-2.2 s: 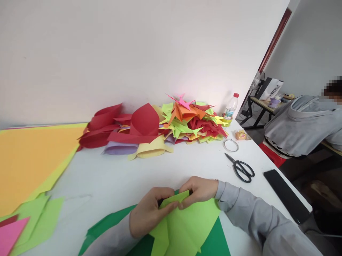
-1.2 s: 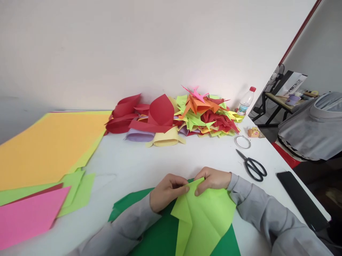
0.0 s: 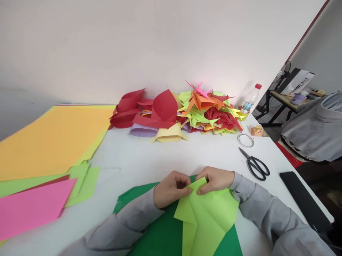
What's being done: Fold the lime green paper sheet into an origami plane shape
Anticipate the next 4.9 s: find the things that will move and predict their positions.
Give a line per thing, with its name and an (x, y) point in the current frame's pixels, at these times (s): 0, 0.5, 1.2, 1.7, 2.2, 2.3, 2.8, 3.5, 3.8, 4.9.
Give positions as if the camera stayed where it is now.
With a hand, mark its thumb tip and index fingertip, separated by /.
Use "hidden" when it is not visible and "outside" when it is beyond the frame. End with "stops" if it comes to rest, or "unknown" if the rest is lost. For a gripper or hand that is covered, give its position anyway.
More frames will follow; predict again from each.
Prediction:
lime green folded paper: (206, 213) (207, 212) (203, 189) (206, 183) (204, 189) (204, 189) (204, 193) (204, 193) (205, 187) (208, 173)
left hand: (197, 193)/(188, 196) (196, 194)/(185, 196) (186, 174)/(181, 178) (191, 177)/(190, 177) (198, 179)/(196, 182) (198, 179)/(196, 183) (197, 182)/(198, 184) (198, 182)/(199, 184) (196, 181)/(193, 184) (192, 168)/(188, 173)
right hand: (198, 196)/(199, 193) (204, 198)/(206, 195) (217, 159)/(210, 159) (206, 170)/(201, 162) (195, 179)/(194, 169) (195, 180)/(194, 169) (196, 183)/(194, 171) (196, 183)/(192, 166) (199, 177)/(196, 161) (207, 159)/(207, 151)

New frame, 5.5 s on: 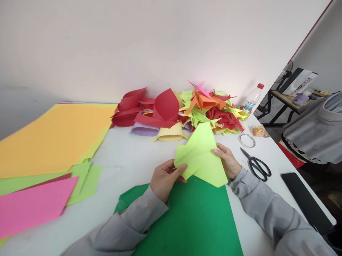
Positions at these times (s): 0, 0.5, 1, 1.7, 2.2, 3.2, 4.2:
lime green folded paper: (202, 156) (193, 148) (197, 149) (194, 151) (196, 182) (218, 162) (193, 197)
left hand: (190, 166)/(187, 164) (193, 169)/(189, 162) (196, 171)/(195, 178) (179, 158)/(180, 152) (183, 162)/(184, 156) (173, 154)/(177, 153) (184, 191)/(193, 186)
right hand: (214, 150)/(210, 144) (197, 172)/(193, 161) (202, 160)/(204, 147) (233, 146)/(211, 151) (209, 164)/(204, 159) (218, 170)/(211, 161) unknown

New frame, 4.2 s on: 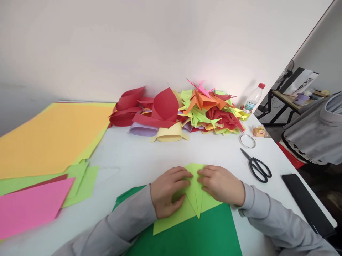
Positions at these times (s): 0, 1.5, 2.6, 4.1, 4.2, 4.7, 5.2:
lime green folded paper: (192, 198) (190, 195) (191, 191) stops
left hand: (183, 193)/(192, 187) (183, 171)/(185, 175) (186, 168)/(185, 170) stops

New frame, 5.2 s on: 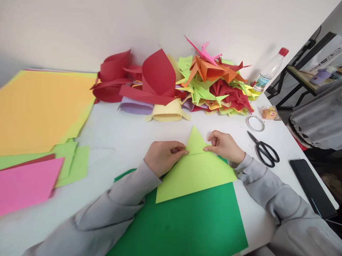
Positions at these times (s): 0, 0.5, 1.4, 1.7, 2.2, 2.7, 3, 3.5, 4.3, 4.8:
left hand: (186, 151)/(186, 150) (187, 150)/(186, 150) (189, 154)/(195, 152) (192, 163)/(204, 160) (191, 164)/(201, 159) (191, 164)/(202, 159) (190, 164)/(197, 161) (186, 163)/(192, 161) (178, 159)/(184, 162) (190, 166)/(197, 156)
right hand: (204, 150)/(209, 143) (204, 150)/(210, 144) (204, 150)/(209, 146) (204, 151)/(209, 147) (204, 148)/(207, 148) (200, 156)/(205, 159) (201, 156)/(205, 160) (208, 155)/(210, 160) (211, 153)/(214, 160) (210, 153)/(213, 160)

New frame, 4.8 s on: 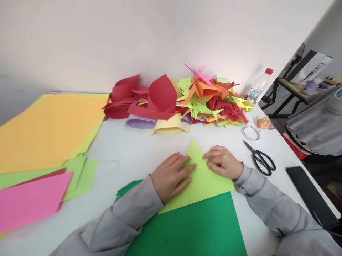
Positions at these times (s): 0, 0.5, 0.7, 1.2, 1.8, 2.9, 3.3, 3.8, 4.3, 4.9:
lime green folded paper: (196, 181) (197, 182) (196, 181) (196, 181) (194, 180) (200, 188) (202, 189) (202, 189) (202, 188) (205, 185)
left hand: (189, 176)/(195, 167) (190, 174)/(196, 166) (188, 172)/(195, 168) (180, 171)/(189, 169) (188, 162)/(181, 157) (206, 169)/(193, 161) (209, 171)/(198, 161) (207, 173)/(206, 160) (206, 174)/(200, 163) (206, 170)/(196, 163)
right hand: (208, 164)/(211, 170) (199, 169)/(199, 166) (201, 165)/(205, 169) (208, 163)/(211, 168) (207, 162)/(211, 168) (204, 175)/(201, 167) (206, 175)/(203, 168) (205, 175)/(201, 168) (207, 176)/(204, 169) (209, 172)/(206, 166)

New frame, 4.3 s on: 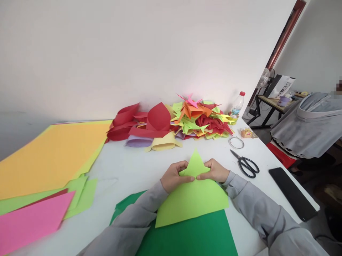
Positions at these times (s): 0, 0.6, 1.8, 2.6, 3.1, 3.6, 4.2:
lime green folded paper: (193, 194) (196, 191) (192, 187) (191, 188) (205, 193) (209, 191) (206, 198)
left hand: (196, 180)/(191, 172) (195, 176)/(188, 173) (193, 174)/(188, 168) (192, 171)/(181, 173) (199, 172)/(192, 180) (188, 161)/(184, 164) (184, 159)/(184, 163)

